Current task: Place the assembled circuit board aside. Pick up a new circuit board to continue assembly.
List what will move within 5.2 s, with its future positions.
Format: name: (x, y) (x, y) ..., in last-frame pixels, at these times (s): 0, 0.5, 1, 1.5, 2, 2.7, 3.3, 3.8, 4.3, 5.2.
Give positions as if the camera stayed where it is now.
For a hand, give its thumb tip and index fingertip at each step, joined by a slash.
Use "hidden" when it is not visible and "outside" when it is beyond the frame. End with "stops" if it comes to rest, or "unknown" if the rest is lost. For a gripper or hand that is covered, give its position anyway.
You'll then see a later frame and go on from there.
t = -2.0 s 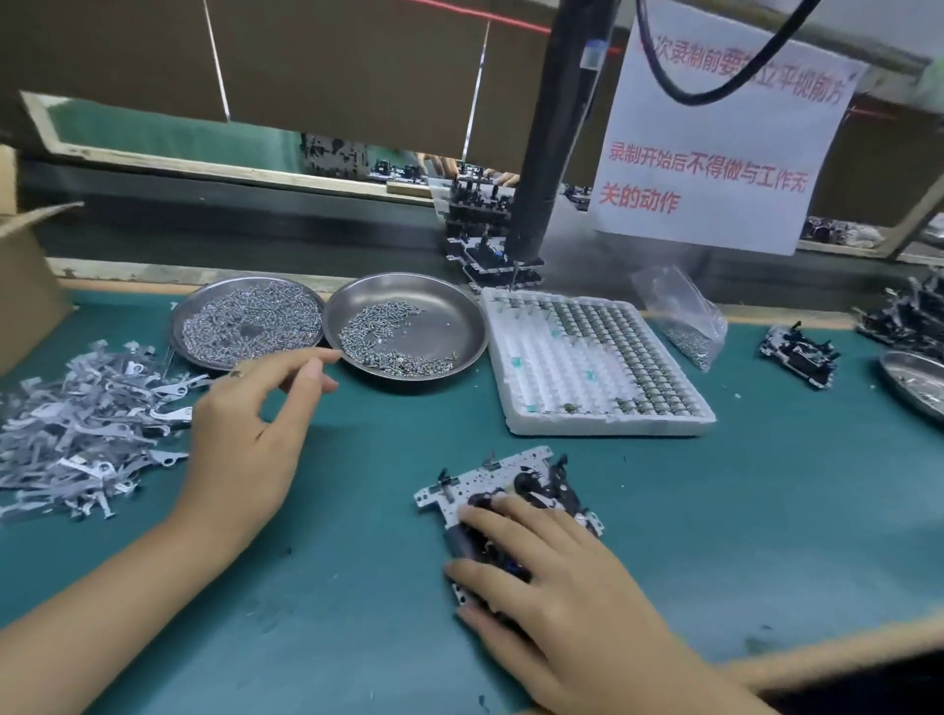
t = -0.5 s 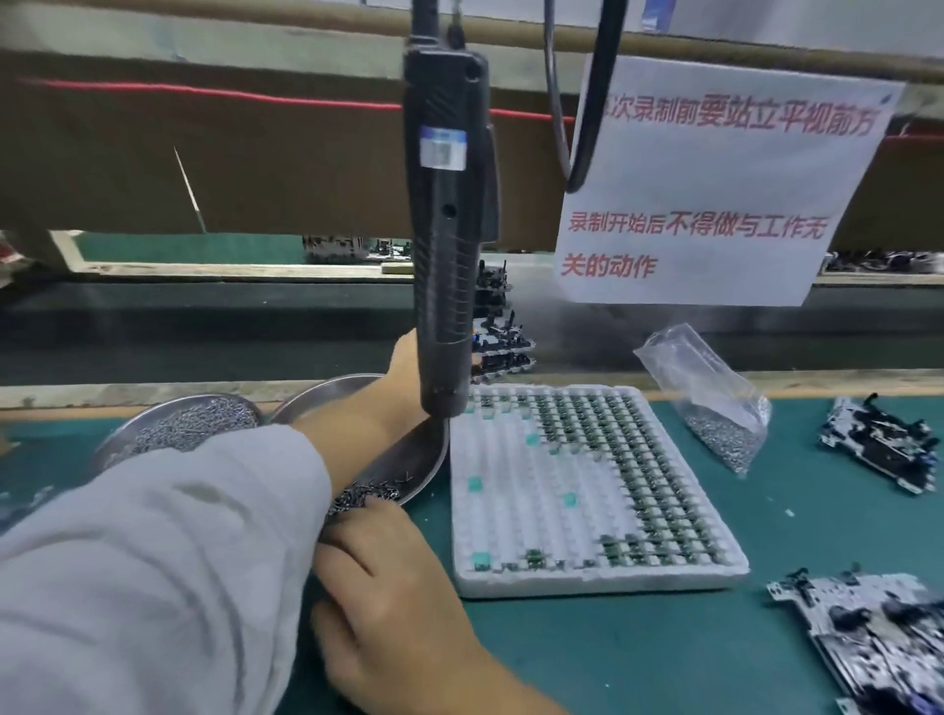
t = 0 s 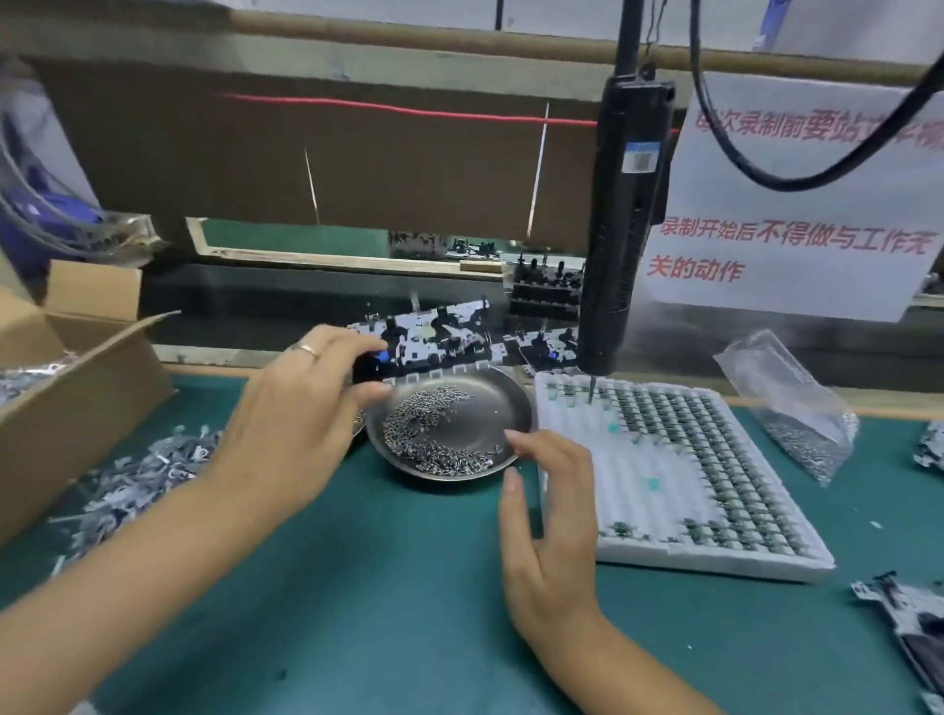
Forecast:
black and silver circuit board assembly: (425, 342) (367, 563) (375, 551) stops
small gray lever: hidden hidden hidden hidden (388, 519) (375, 539) (374, 544) (370, 559) (383, 563) (383, 560)
left hand: (387, 373)/(382, 341) (318, 617)/(321, 549) (241, 556)/(219, 543) (258, 562)/(282, 572) (372, 529)/(389, 514) (374, 555)/(384, 534) (389, 554)/(384, 526) (394, 562)/(379, 536) (381, 561)/(383, 533) (388, 567)/(394, 523)
right hand: (511, 468)/(505, 428) (380, 617)/(372, 573) (395, 600)/(380, 542) (400, 560)/(386, 523) (418, 532)/(403, 512) (418, 547)/(397, 531) (418, 548)/(397, 534) (412, 564)/(388, 553) (410, 564)/(411, 563) (435, 512)/(420, 523)

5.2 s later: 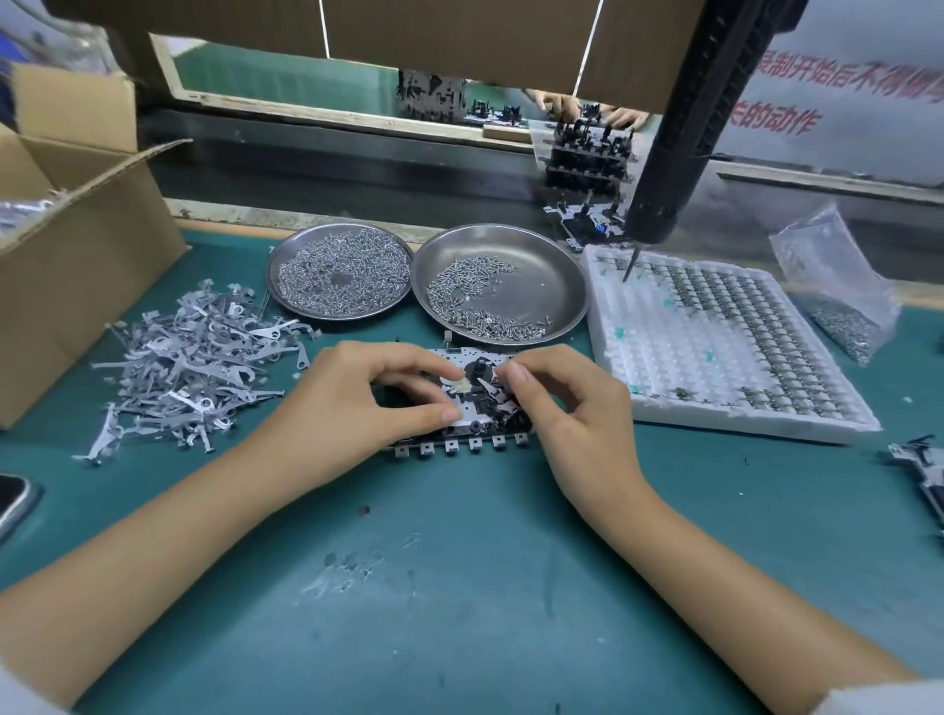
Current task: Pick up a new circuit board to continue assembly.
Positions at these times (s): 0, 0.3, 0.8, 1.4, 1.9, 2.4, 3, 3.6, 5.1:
left hand: (464, 416)/(468, 376) (377, 282)/(386, 267) (356, 274)/(366, 273) (357, 274)/(357, 273) (381, 267)/(392, 259) (442, 328)/(440, 307) (471, 343)/(461, 323) (488, 348)/(471, 309) (465, 324)/(471, 303)
right hand: (504, 370)/(493, 377) (507, 368)/(497, 380) (502, 371)/(492, 383) (495, 374)/(488, 387) (507, 365)/(497, 373) (493, 324)/(493, 321) (491, 302)/(491, 306) (485, 339)/(468, 334) (762, 316)/(720, 301)

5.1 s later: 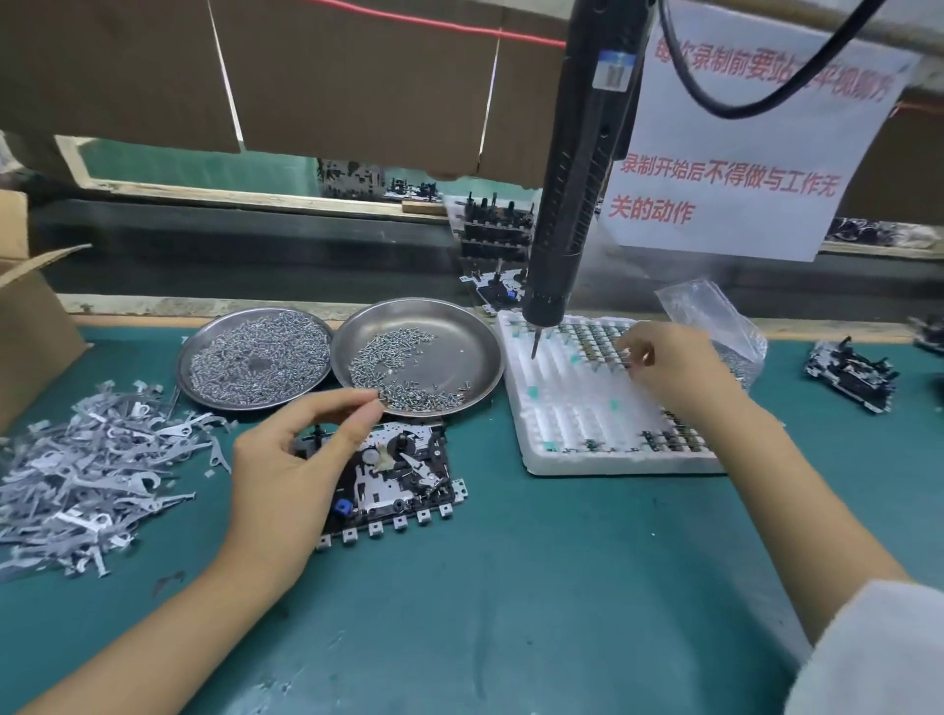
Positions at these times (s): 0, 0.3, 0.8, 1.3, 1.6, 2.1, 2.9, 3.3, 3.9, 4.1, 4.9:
small green and silver component: hidden hidden hidden (577, 399) (411, 416) (412, 428) (408, 443) (401, 465) (373, 499) (370, 497) (388, 493)
left hand: (376, 409)/(380, 389) (380, 413)/(384, 396) (384, 419)/(382, 398) (390, 422)/(395, 397) (396, 429)/(398, 404) (408, 434)/(410, 415) (414, 441)/(411, 400) (401, 466)/(402, 414) (336, 418)/(360, 425) (368, 479)/(376, 456) (386, 514)/(393, 480)
right hand: (653, 365)/(618, 353) (642, 364)/(607, 359) (648, 364)/(607, 356) (572, 409)/(564, 404) (430, 435)/(424, 411) (422, 434)/(415, 408) (412, 445)/(401, 426) (406, 470)/(395, 457) (381, 507)/(373, 499) (385, 507)/(370, 501) (498, 320)/(545, 257)

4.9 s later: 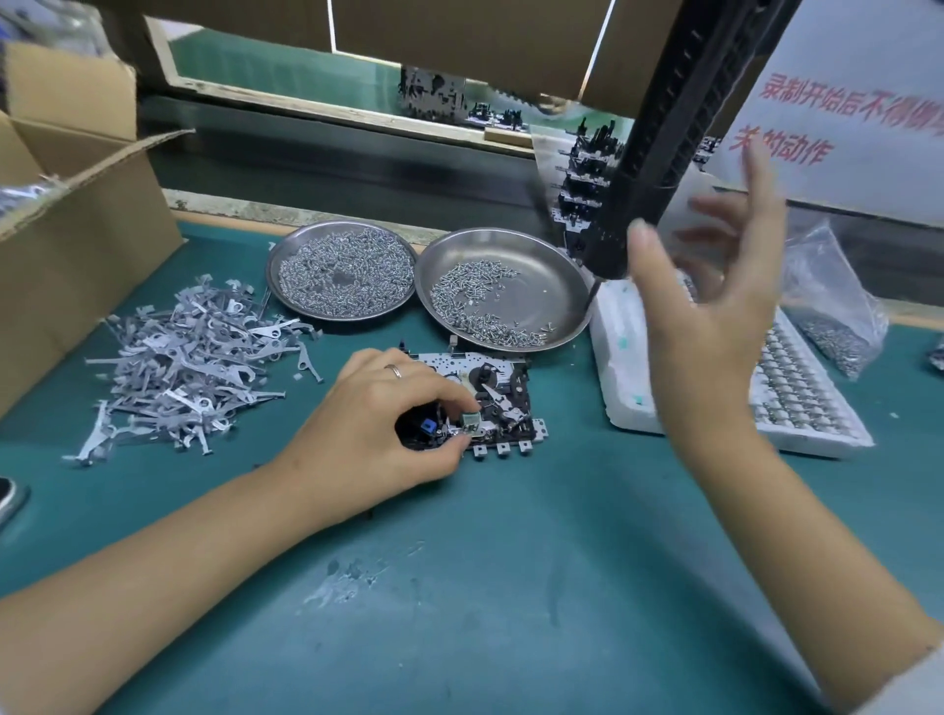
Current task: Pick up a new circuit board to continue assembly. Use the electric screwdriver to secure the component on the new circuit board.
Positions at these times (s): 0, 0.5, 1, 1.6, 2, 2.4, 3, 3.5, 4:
black electric screwdriver: (690, 88) (650, 129) (609, 165) (605, 174) (600, 177) (596, 182) (639, 178) (641, 182) (614, 188)
right hand: (625, 248)/(692, 180) (568, 130)/(588, 143) (526, 197)/(535, 222) (523, 199)/(539, 204) (520, 200)/(539, 217) (509, 205)/(530, 208) (557, 186)/(571, 204) (552, 204)/(569, 212) (535, 198)/(555, 210)

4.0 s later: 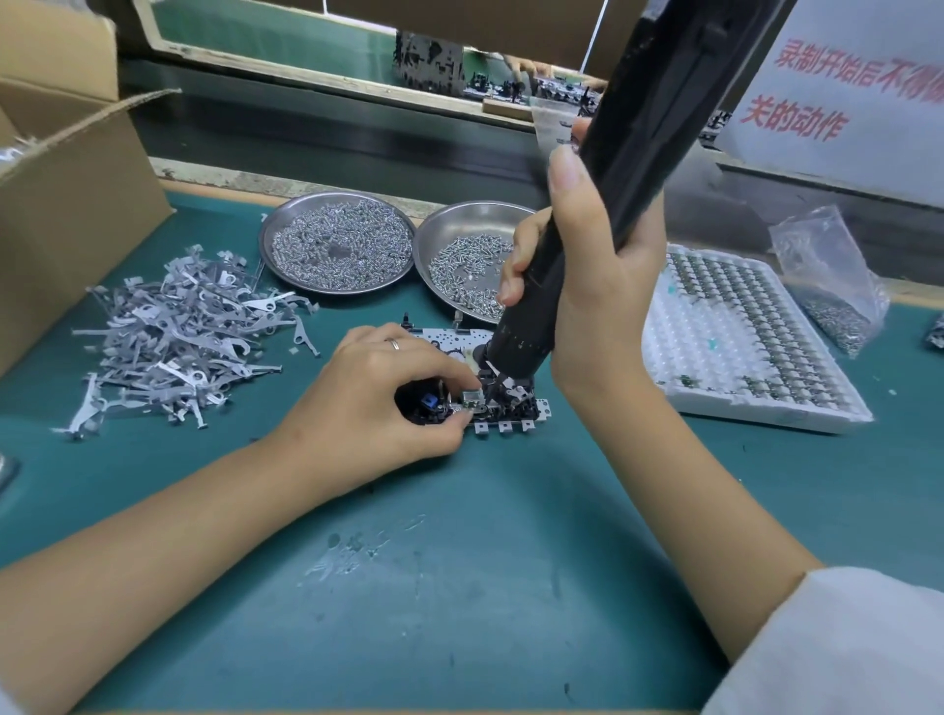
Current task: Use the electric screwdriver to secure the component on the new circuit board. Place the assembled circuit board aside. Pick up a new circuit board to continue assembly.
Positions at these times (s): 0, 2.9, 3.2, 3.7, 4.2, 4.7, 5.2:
black and silver circuit board assembly: hidden (567, 102) (470, 306) (475, 382) stops
black electric screwdriver: (627, 147) (729, 26) stops
small gray lever: hidden hidden hidden hidden (298, 297) (499, 344) (480, 368)
left hand: (470, 415)/(479, 384) (555, 80)/(554, 66) (429, 269)/(409, 258) (337, 342)/(309, 277) (365, 323)/(317, 265) (539, 374)/(498, 316) (468, 377)/(485, 363)
right hand: (544, 158)/(564, 171) (544, 324)/(533, 280) (540, 372)/(536, 331) (470, 426)/(442, 396) (463, 413)/(444, 386) (506, 362)/(496, 348) (499, 376)/(486, 357)

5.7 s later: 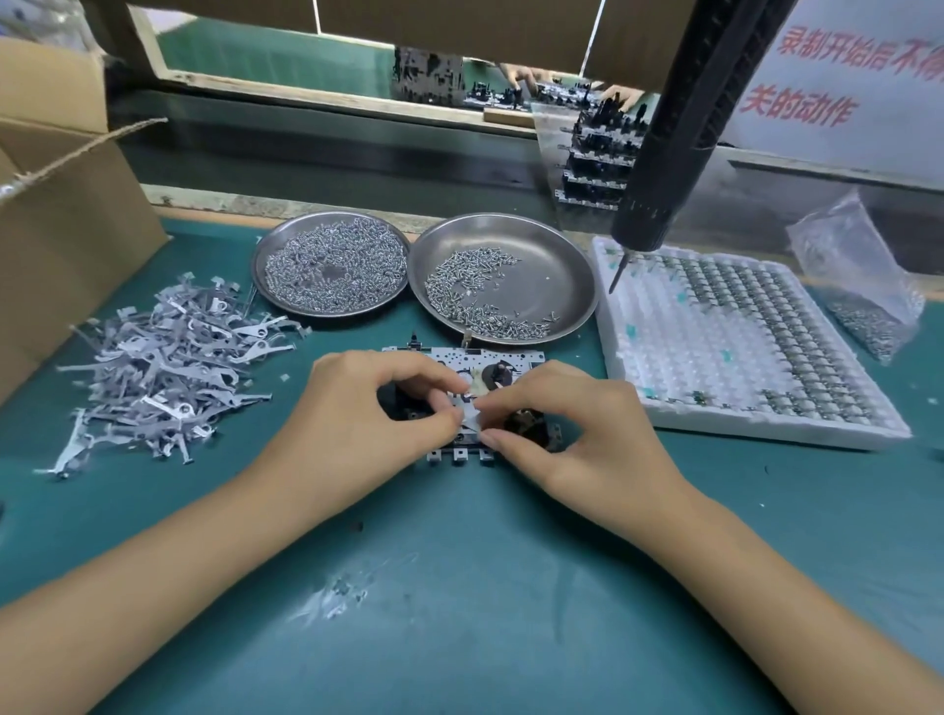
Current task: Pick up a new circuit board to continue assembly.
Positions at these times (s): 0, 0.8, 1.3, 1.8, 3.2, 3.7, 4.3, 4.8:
left hand: (453, 416)/(477, 393) (467, 419)/(483, 386) (350, 281)/(356, 260) (344, 267)/(352, 268) (459, 347)/(461, 282) (481, 351)/(466, 265) (486, 356)/(478, 280) (491, 368)/(511, 304)
right hand: (488, 432)/(474, 408) (521, 380)/(500, 372) (524, 372)/(505, 360) (520, 369)/(501, 363) (514, 311)/(506, 302) (493, 345)/(487, 311) (488, 352)/(492, 324) (498, 366)/(490, 336)

